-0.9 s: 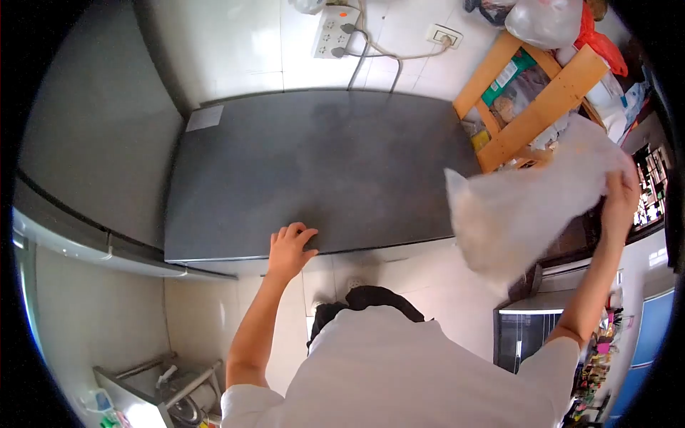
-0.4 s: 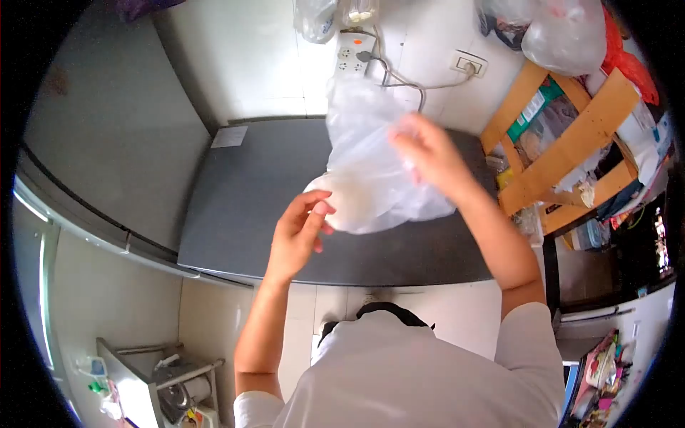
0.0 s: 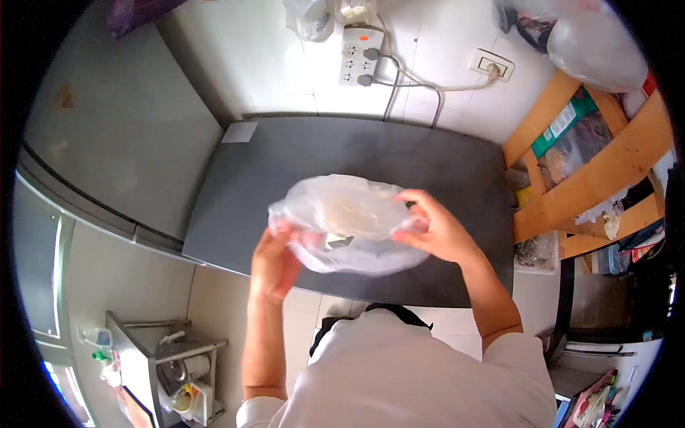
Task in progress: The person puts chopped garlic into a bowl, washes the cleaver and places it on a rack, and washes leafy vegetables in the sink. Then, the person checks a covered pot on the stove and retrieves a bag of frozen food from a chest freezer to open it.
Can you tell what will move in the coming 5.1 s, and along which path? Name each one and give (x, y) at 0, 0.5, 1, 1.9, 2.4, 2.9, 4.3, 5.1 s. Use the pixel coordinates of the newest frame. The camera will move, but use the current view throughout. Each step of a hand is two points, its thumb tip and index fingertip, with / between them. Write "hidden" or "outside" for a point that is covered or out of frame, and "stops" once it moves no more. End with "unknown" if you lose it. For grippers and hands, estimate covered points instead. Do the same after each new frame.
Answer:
translucent plastic bag of frozen food: (348, 223) (346, 228) (368, 227) (332, 239) (331, 227) (333, 233) (313, 247) (323, 215)
left hand: (287, 228)/(294, 221) (280, 227)/(287, 214) (296, 208)/(288, 207) (266, 258)/(264, 241) (264, 234)/(255, 204) (274, 243)/(261, 210) (229, 284)/(236, 279) (254, 253)/(262, 247)
right hand: (395, 238)/(398, 204) (413, 220)/(406, 214) (377, 226)/(375, 208) (393, 269)/(391, 220) (420, 203)/(412, 177) (423, 219)/(417, 188) (318, 207)/(331, 191) (351, 182)/(348, 168)

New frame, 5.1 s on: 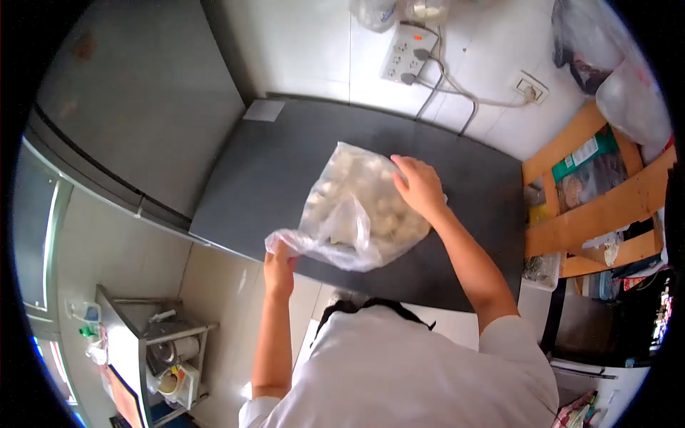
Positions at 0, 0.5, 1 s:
translucent plastic bag of frozen food: (359, 209) (352, 206) (376, 211)
left hand: (279, 240)/(286, 234) (305, 247)/(282, 211) (358, 271)/(360, 255)
right hand: (392, 179)/(391, 164) (395, 204)/(395, 177) (447, 213)/(453, 193)

